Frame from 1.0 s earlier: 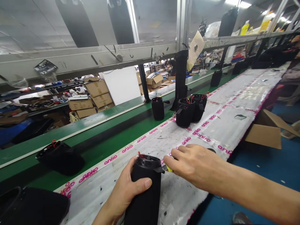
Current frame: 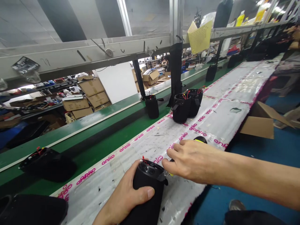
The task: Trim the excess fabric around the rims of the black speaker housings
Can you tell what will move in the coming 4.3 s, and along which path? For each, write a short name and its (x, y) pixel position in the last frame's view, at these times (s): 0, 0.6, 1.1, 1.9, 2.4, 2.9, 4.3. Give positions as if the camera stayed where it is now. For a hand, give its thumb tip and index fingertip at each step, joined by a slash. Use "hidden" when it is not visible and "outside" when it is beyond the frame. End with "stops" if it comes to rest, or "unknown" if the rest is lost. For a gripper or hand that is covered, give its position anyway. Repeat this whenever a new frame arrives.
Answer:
yellow and black utility knife: (173, 164) (158, 166) (164, 171) (163, 171) (165, 170) (166, 164) (161, 171)
black fabric-covered speaker housing: (147, 192) (144, 186) (142, 188) (143, 188) (145, 187) stops
left hand: (157, 188)/(154, 164) (156, 178)/(135, 152) (149, 179)/(148, 158) (150, 177)/(147, 157) (156, 177)/(147, 155) (153, 177)/(143, 154) (151, 175)/(137, 154)
right hand: (175, 162)/(171, 165) (154, 171)/(148, 161) (162, 174)/(162, 170) (161, 172)/(164, 173) (164, 170)/(167, 170) (162, 168)/(164, 167) (164, 170)/(164, 173)

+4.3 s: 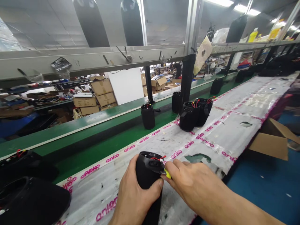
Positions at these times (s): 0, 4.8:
black fabric-covered speaker housing: (150, 186) (73, 183)
black fabric-covered speaker housing: (28, 167) (135, 218)
left hand: (157, 177)/(144, 154) (150, 198)/(126, 161)

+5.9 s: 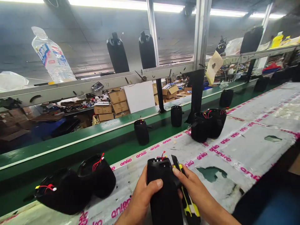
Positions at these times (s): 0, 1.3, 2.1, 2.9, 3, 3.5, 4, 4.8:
yellow and black utility knife: (185, 191) (187, 171) (189, 182) (192, 181) (193, 182) (189, 178) (191, 180) (192, 181)
black fabric-covered speaker housing: (163, 191) (167, 192) (170, 191) (173, 188) stops
left hand: (165, 179)/(164, 164) (181, 187)/(174, 168) (182, 181)/(169, 163) (185, 181)/(170, 159) (186, 181)/(170, 160) (185, 181)/(174, 163) (184, 182)/(174, 163) (185, 183)/(169, 160)
right hand: (173, 167)/(171, 175) (186, 174)/(183, 173) (194, 183)/(194, 186) (206, 186)/(199, 186) (207, 186)/(200, 187) (186, 180)/(190, 180) (187, 181)/(190, 180) (195, 183)/(196, 182)

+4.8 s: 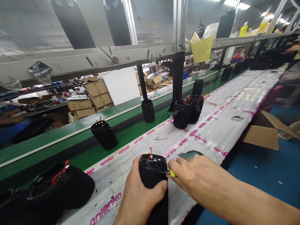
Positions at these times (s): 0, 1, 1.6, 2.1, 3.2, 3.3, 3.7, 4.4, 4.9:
yellow and black utility knife: (172, 173) (168, 170) (170, 174) (169, 174) (170, 175) (171, 175) (169, 174) (176, 165) (171, 174)
right hand: (175, 174)/(176, 173) (165, 173)/(169, 173) (170, 174)/(172, 176) (171, 172)/(171, 176) (182, 174)/(173, 174) (184, 176)/(173, 175) (185, 177)/(175, 176) (172, 169)/(175, 171) (175, 174)/(176, 177)

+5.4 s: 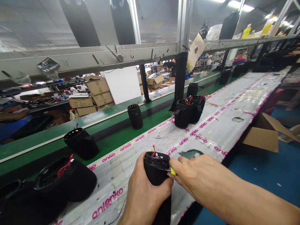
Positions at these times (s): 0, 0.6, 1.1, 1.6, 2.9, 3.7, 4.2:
yellow and black utility knife: (172, 171) (170, 170) (172, 166) (170, 167) (168, 169) (176, 168) (175, 161)
black fabric-covered speaker housing: (157, 186) (157, 187) (150, 186) (152, 187) (154, 184) (131, 166) (94, 169)
left hand: (170, 173)/(152, 154) (168, 172)/(150, 154) (159, 170)/(143, 151) (164, 172)/(155, 156) (164, 173)/(150, 155) (140, 169)/(119, 148) (107, 159)/(79, 152)
right hand: (181, 174)/(179, 176) (182, 175)/(178, 178) (167, 166)/(167, 169) (166, 170)/(169, 173) (181, 171)/(175, 173) (166, 154)/(171, 170) (167, 153)/(173, 167)

